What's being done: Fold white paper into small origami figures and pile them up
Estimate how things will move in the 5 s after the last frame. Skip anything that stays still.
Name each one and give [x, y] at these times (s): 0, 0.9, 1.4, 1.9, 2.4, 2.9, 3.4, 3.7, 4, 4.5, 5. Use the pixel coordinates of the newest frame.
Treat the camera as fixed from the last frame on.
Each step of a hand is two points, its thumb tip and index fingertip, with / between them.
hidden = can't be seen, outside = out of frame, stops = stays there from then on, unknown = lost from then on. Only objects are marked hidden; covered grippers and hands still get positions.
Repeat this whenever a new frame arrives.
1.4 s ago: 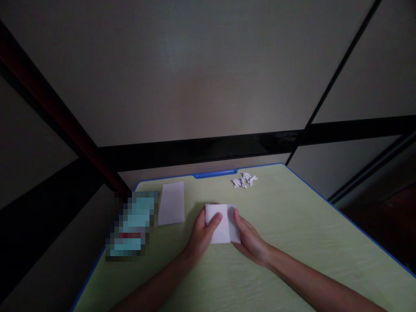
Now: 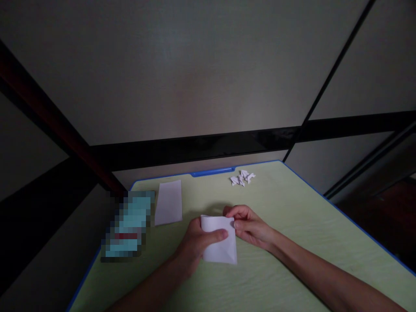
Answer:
white paper sheet: [219, 239] [219, 243] [207, 226] [222, 225] [220, 223] [219, 223] [219, 223] [221, 225] [219, 229] stops
left hand: [230, 232]/[225, 225] [232, 236]/[223, 227] [214, 214]/[208, 214] [215, 213]/[216, 219] [212, 212]/[212, 221] [212, 211]/[212, 219] [212, 211]/[212, 222] [212, 213]/[210, 222] [210, 218]/[207, 227] [215, 219]/[225, 224] [229, 282]/[223, 232]
right hand: [235, 225]/[230, 216] [234, 228]/[227, 220] [215, 227]/[221, 232] [228, 210]/[230, 213] [226, 210]/[229, 216] [227, 210]/[230, 218] [227, 210]/[230, 218] [227, 209]/[232, 219] [227, 215]/[229, 222] [224, 217]/[218, 226] [232, 278]/[218, 229]

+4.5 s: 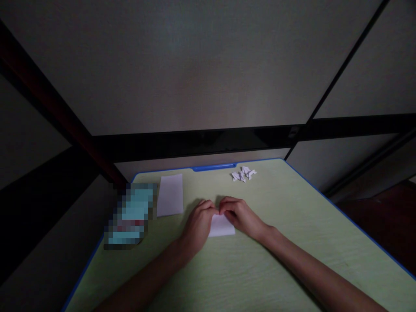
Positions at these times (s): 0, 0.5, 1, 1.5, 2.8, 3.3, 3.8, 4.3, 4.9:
left hand: [215, 212]/[225, 218] [228, 272]/[223, 225] [211, 291]/[218, 234] [205, 281]/[213, 240] [200, 247]/[202, 241] [213, 244]/[217, 231] [216, 231]/[216, 235] [209, 213]/[201, 226] [218, 203]/[211, 219]
right hand: [224, 211]/[219, 219] [231, 269]/[219, 222] [233, 274]/[220, 221] [235, 273]/[216, 240] [225, 244]/[218, 232] [229, 234]/[222, 210] [226, 237]/[220, 236] [225, 212]/[229, 221] [229, 209]/[235, 216]

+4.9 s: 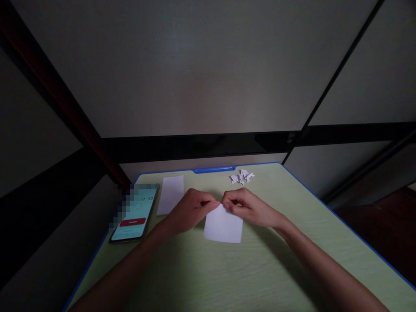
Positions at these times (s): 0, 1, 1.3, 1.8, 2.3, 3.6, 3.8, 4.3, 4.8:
white paper sheet: [224, 224] [224, 228] [237, 221] [228, 206] [224, 192] [221, 218] [222, 219] [224, 214] [220, 186]
left hand: [217, 202]/[211, 217] [220, 211]/[221, 222] [211, 208]/[210, 219] [218, 197]/[214, 207] [216, 195]/[213, 206] [228, 216]/[223, 224] [230, 216]/[222, 221] [225, 212]/[220, 214] [194, 179]/[190, 184]
right hand: [228, 208]/[233, 214] [232, 212]/[237, 223] [247, 207]/[251, 216] [237, 191]/[248, 201] [235, 183]/[252, 196] [219, 239]/[232, 223] [221, 239]/[229, 223] [226, 224]/[227, 217] [246, 180]/[251, 187]

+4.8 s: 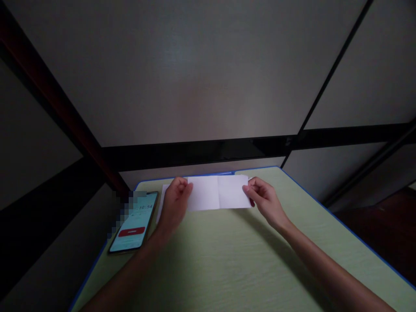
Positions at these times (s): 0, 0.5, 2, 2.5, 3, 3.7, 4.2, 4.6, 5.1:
white paper sheet: [218, 192] [224, 209] [227, 222] [232, 218] [234, 219] [233, 237] [233, 238] [233, 238] [231, 234]
left hand: [192, 186]/[188, 191] [202, 201]/[200, 205] [225, 219]/[226, 221] [228, 228]/[228, 203] [230, 224]/[233, 207] [241, 239]/[241, 239] [241, 240]/[241, 240] [242, 240]/[241, 240] [239, 235]/[239, 235]
right hand: [244, 186]/[249, 192] [246, 204]/[249, 210] [237, 213]/[239, 229] [230, 226]/[226, 223] [234, 222]/[228, 207] [240, 224]/[234, 215] [240, 225]/[237, 217] [241, 225]/[239, 219] [237, 220]/[235, 216]

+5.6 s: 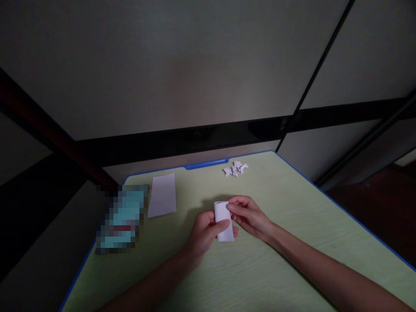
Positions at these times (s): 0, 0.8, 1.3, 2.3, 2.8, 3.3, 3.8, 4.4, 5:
white paper sheet: [224, 222] [209, 205] [214, 209] [212, 207] [222, 218] [221, 217] [226, 213] [226, 210] [222, 218]
left hand: [233, 221]/[233, 221] [216, 203]/[216, 204] [217, 206]/[217, 206] [217, 206]/[218, 206] [231, 219]/[233, 217] [230, 217]/[225, 207] [226, 216]/[226, 224] [227, 222]/[226, 229] [224, 212]/[220, 221]
right hand: [228, 208]/[227, 206] [220, 225]/[221, 223] [222, 225]/[220, 214] [222, 224]/[223, 221] [225, 208]/[228, 215] [224, 211]/[229, 219] [228, 208]/[234, 215] [230, 205]/[236, 213] [225, 211]/[233, 218]

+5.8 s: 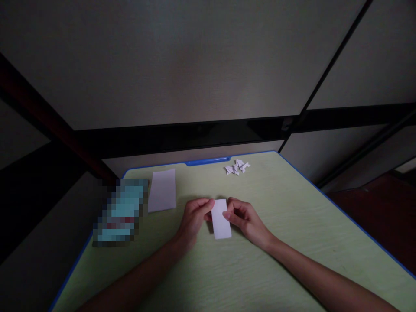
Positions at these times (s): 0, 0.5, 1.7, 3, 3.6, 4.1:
white paper sheet: [221, 218] [221, 211] [231, 230] [228, 232] [218, 218] [217, 215]
left hand: [217, 201]/[217, 211] [218, 205]/[216, 214] [227, 221]/[222, 230] [223, 211]/[217, 224] [208, 202]/[204, 216] [200, 199]/[198, 212]
right hand: [223, 212]/[232, 219] [226, 207]/[233, 215] [231, 214]/[242, 226] [228, 219]/[233, 229] [232, 218]/[238, 225] [238, 202]/[236, 208]

